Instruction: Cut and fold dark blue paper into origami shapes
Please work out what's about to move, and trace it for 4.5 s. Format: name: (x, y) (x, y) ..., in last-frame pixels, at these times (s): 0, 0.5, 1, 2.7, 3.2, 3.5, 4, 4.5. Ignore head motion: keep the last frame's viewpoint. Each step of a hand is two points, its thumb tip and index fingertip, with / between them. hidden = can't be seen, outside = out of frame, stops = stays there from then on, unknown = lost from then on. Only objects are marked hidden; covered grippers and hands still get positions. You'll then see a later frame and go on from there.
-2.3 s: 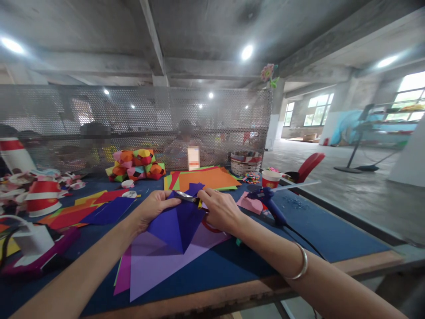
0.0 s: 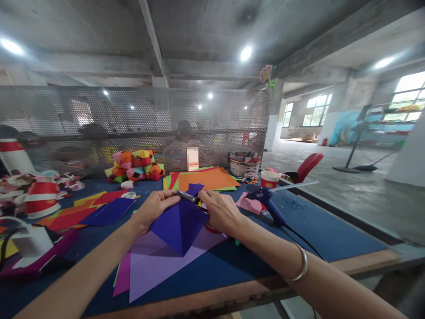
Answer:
dark blue folded paper: (179, 225) (179, 224) (179, 225) (168, 207) (163, 199) (165, 200) (185, 177) (191, 190)
scissors with red and yellow handles: (200, 204) (199, 202) (199, 203) (241, 214) (249, 215) stops
black and teal utility knife: (238, 243) (238, 243) (238, 243) (238, 243) (238, 243) (238, 243) (238, 243) (226, 221)
left hand: (187, 200)/(186, 199) (186, 198)/(186, 199) (187, 198)/(185, 201) (169, 188)/(166, 191) (158, 178)/(159, 181) (159, 179)/(160, 183) (160, 179)/(160, 180) (177, 213)/(173, 205)
right hand: (203, 209)/(199, 202) (206, 208)/(200, 203) (207, 208)/(199, 203) (233, 212)/(236, 202) (185, 240)/(186, 242) (179, 214)/(182, 222) (187, 192)/(190, 187) (225, 225)/(221, 211)

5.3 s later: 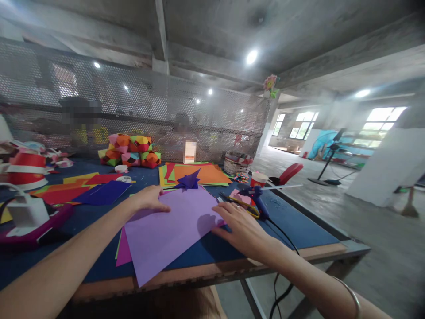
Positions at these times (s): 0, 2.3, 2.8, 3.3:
left hand: (169, 204)/(164, 197) (90, 151)/(87, 147) (118, 161)/(115, 157) (108, 163)/(106, 167)
right hand: (216, 228)/(211, 211) outside unknown

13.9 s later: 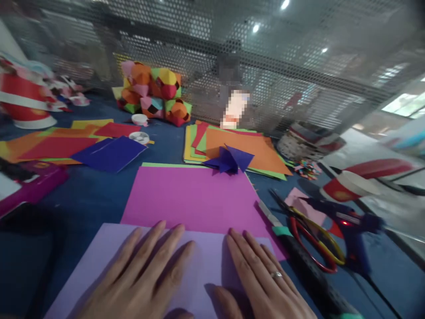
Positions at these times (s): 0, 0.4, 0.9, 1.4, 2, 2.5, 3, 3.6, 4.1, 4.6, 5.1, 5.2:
lavender paper sheet: (189, 279) (189, 277) (190, 271) (183, 283) (181, 280) (175, 286) (181, 279) (199, 283) (186, 286) (182, 274) (188, 268) (191, 266)
black and teal utility knife: (303, 261) (303, 261) (303, 261) (303, 261) (303, 261) (303, 261) (303, 261) (317, 266) (325, 279) stops
right hand: (219, 285)/(226, 235) (217, 283)/(224, 235) (212, 282)/(223, 234) (215, 281)/(225, 236) (217, 288)/(226, 240) (205, 273)/(214, 231) (238, 288)/(230, 238) (297, 307)/(269, 254) (297, 286)/(262, 258) (219, 233)/(226, 226) (226, 225)/(228, 230) (228, 223)/(230, 229)

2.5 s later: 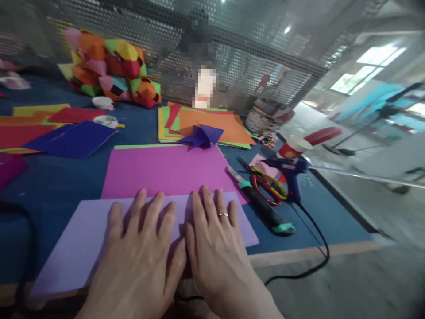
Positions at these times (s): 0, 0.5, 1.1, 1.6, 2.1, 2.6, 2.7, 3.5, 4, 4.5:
lavender paper sheet: (161, 237) (165, 230) (180, 229) (170, 231) (167, 229) (173, 226) (175, 224) (180, 217) (173, 215) (180, 217)
left hand: (173, 241)/(174, 210) (173, 242)/(176, 206) (173, 240)/(177, 207) (172, 237)/(170, 206) (178, 236)/(172, 206) (186, 233)/(176, 204) (187, 230)/(177, 202) (190, 222)/(181, 194) (186, 221)/(179, 195) (175, 224)/(175, 190)
right hand: (186, 224)/(191, 194) (211, 226)/(205, 197) (253, 229)/(235, 201) (250, 213)/(227, 202) (195, 195)/(202, 189) (202, 189)/(204, 193) (203, 187)/(206, 192) (207, 182)/(206, 189) (193, 213)/(180, 194) (191, 219)/(181, 192)

